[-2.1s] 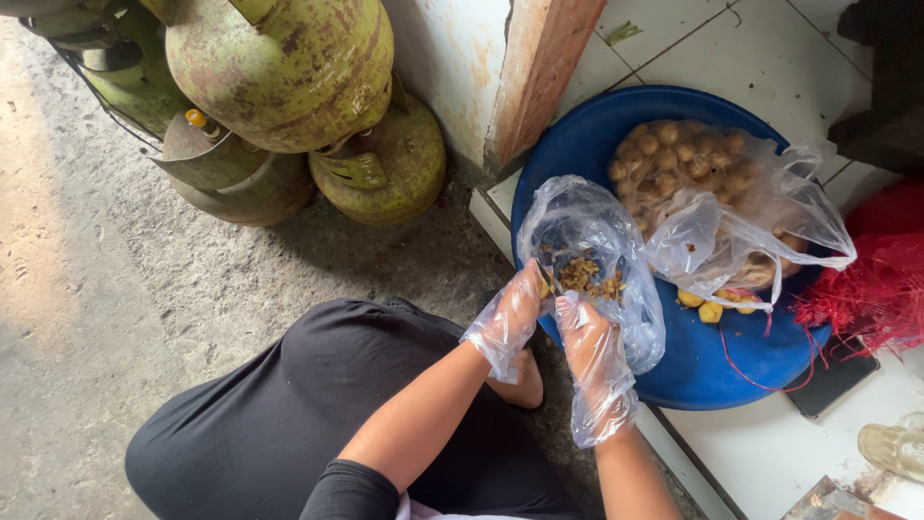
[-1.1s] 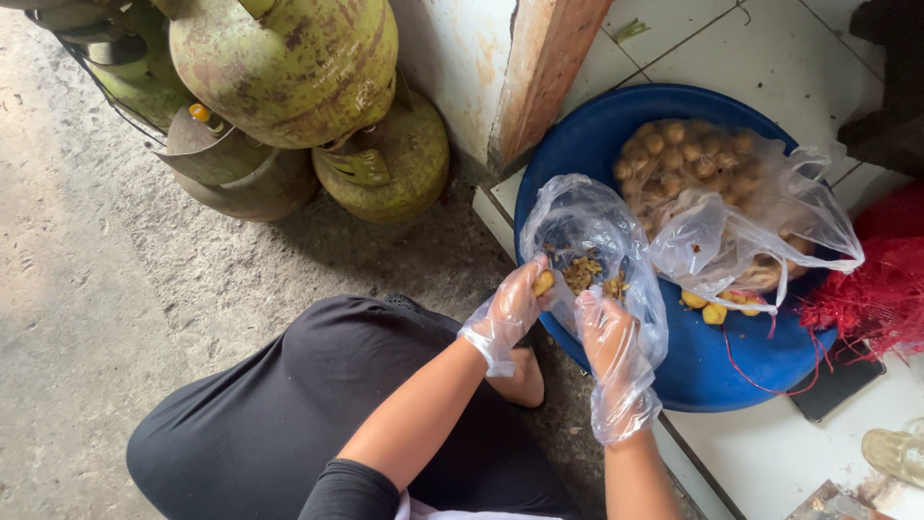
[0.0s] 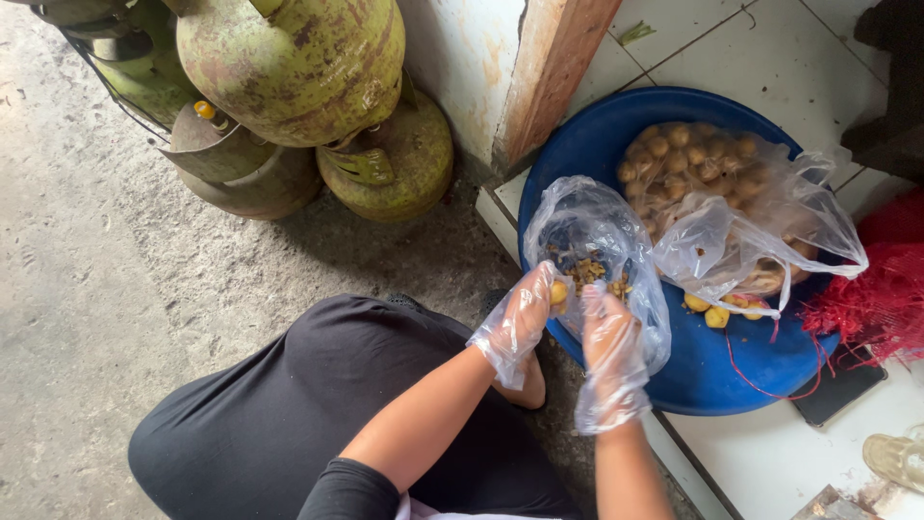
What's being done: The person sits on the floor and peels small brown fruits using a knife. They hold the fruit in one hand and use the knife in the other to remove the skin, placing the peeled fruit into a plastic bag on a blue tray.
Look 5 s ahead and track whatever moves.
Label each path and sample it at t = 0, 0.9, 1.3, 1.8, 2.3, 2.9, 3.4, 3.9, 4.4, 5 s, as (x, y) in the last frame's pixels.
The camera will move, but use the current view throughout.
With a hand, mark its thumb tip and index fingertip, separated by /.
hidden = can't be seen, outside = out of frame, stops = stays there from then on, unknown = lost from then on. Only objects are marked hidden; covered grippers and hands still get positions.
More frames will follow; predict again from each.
small yellow-brown fruit: (557, 292) (546, 288) (567, 287) (537, 276) (539, 285) (546, 272) (625, 250) (566, 266) (516, 288) (506, 273)
small knife: (585, 286) (553, 291) (584, 295) (616, 286) (615, 303) (598, 287) (655, 264) (653, 211) (534, 179) (519, 187)
left hand: (541, 271)/(560, 281) (532, 263)/(550, 276) (558, 267)/(570, 264) (522, 251)/(546, 270) (526, 261)/(543, 274) (544, 268)/(543, 277) (602, 270)/(614, 251) (554, 253)/(575, 275) (501, 271)/(528, 282) (491, 268)/(512, 252)
right hand: (588, 293)/(586, 317) (564, 311)/(574, 313) (587, 303)/(593, 313) (637, 278)/(617, 301) (606, 304)/(594, 323) (607, 292)/(597, 309) (640, 257)/(622, 276) (623, 211)/(605, 226) (529, 172)/(517, 183) (506, 184)/(498, 190)

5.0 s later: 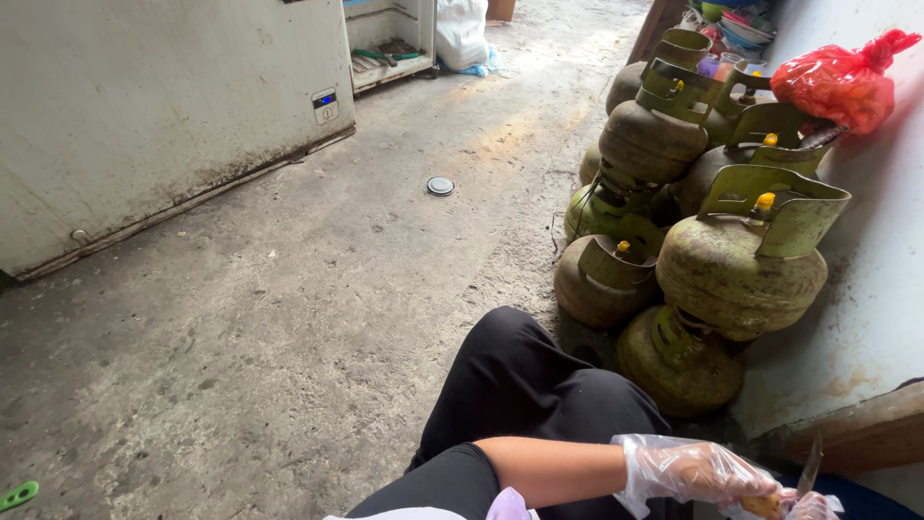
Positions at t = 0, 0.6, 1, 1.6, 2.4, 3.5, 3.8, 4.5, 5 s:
small yellow-brown fruit: (761, 501) (753, 485) (740, 484) (739, 486) outside outside outside outside outside
small knife: (808, 474) (796, 464) (785, 462) (782, 482) hidden outside outside outside outside
left hand: (765, 482)/(772, 497) (755, 466)/(759, 499) (755, 453)/(751, 487) (742, 452)/(746, 488) outside outside outside outside outside
right hand: (803, 460)/(780, 458) (793, 459)/(776, 454) (781, 473)/(755, 465) (763, 481)/(756, 481) outside outside outside outside outside

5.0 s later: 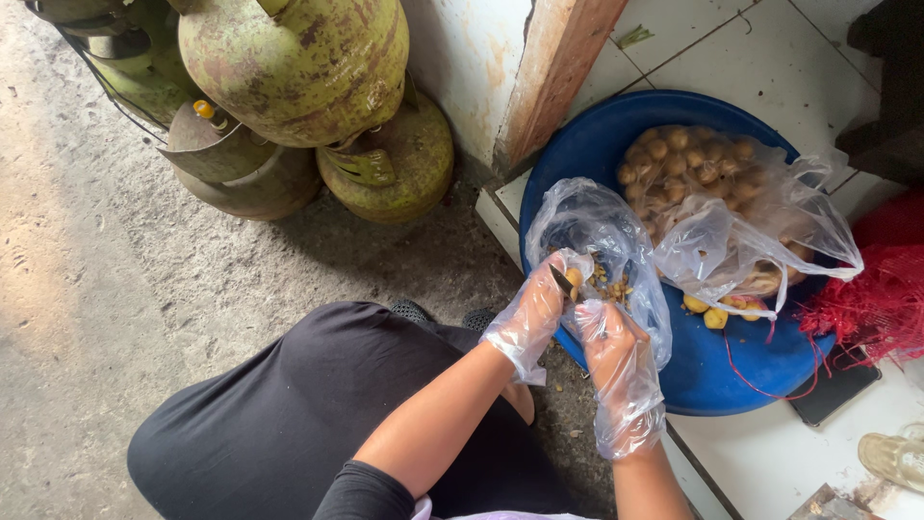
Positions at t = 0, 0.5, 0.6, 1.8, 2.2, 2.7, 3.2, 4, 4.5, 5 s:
small knife: (564, 285) (563, 283) (563, 283) (586, 280) (575, 282) (587, 278) (568, 282) (580, 273) (609, 283) (572, 282)
left hand: (572, 262)/(582, 271) (577, 270)/(579, 279) (573, 268)/(577, 277) (561, 267)/(577, 272) (554, 259)/(576, 275) (561, 267)/(578, 276) (548, 261)/(572, 271) (560, 267)/(578, 277) (552, 253)/(574, 259) (551, 259)/(577, 269)
right hand: (583, 311)/(593, 311) (584, 313)/(592, 313) (584, 313)/(592, 314) (592, 300)/(598, 315) (590, 307)/(596, 311) (596, 304)/(601, 304) (584, 309)/(593, 315) (593, 293)/(592, 316) (612, 293)/(605, 314) (586, 303)/(592, 302)

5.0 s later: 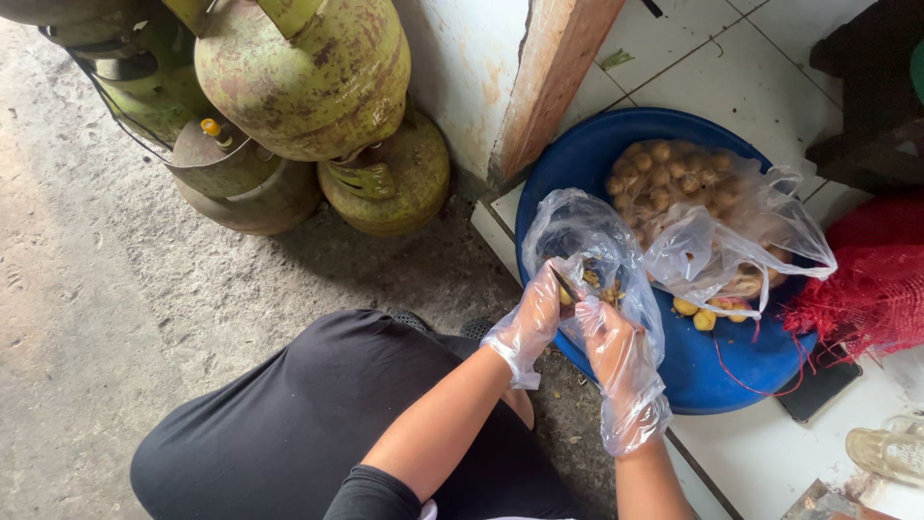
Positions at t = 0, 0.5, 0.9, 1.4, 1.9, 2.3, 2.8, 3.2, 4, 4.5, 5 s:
left hand: (547, 266)/(573, 275) (541, 253)/(564, 276) (546, 257)/(561, 285) (554, 262)/(565, 281) (565, 266)/(576, 291) (548, 257)/(565, 290) (546, 262)/(572, 281) (545, 259)/(561, 292) (554, 263)/(574, 282) (549, 267)/(568, 276) (553, 280)/(558, 263)

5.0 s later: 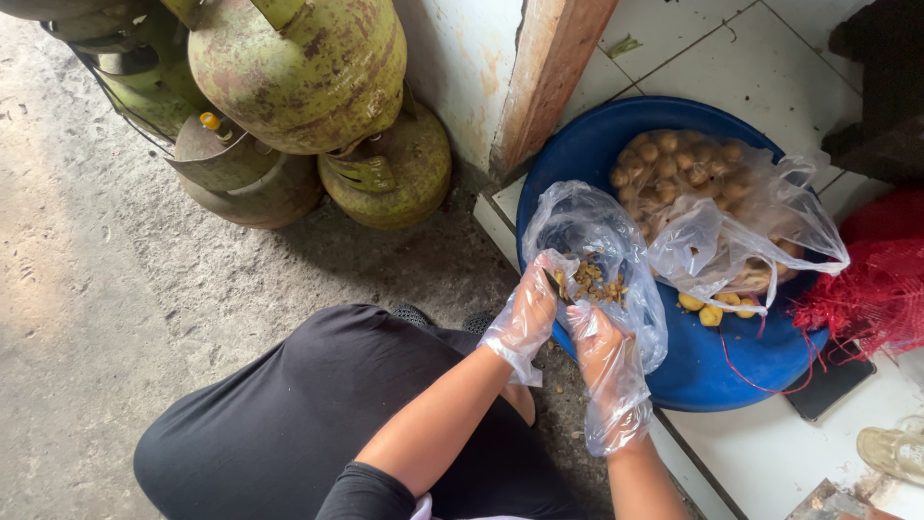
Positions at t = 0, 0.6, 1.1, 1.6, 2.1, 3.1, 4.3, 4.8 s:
small yellow-brown fruit: (559, 280) (560, 286) (559, 281) (560, 281) (560, 288) (575, 295) (562, 283) (559, 283)
small knife: (556, 285) (576, 287) (555, 282) (561, 285) (566, 282) (593, 277) (558, 293) (557, 293)
left hand: (554, 277)/(560, 261) (555, 265)/(570, 282) (538, 262)/(560, 276) (538, 263)/(563, 275) (544, 262)/(566, 278) (559, 264)/(579, 278) (551, 260)/(566, 265) (543, 261)/(562, 269)
right hand: (573, 310)/(579, 315) (583, 304)/(590, 321) (576, 310)/(579, 316) (574, 310)/(583, 326) (581, 305)/(585, 322) (601, 301)/(601, 328) (578, 314)/(588, 324) (575, 318)/(584, 327)

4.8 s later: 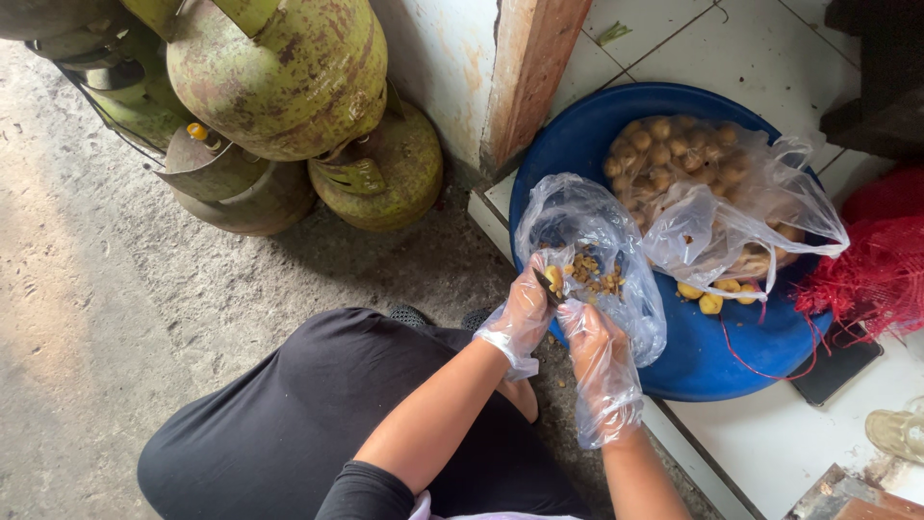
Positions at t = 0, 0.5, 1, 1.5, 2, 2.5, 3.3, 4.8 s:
small knife: (547, 287) (550, 277) (574, 282) (553, 278) (559, 275) (569, 280) (552, 286) (557, 282)
right hand: (566, 312)/(575, 321) (565, 302)/(571, 314) (578, 297)/(587, 320) (569, 302)/(578, 317) (570, 299)/(578, 315) (576, 300)/(583, 312) stops

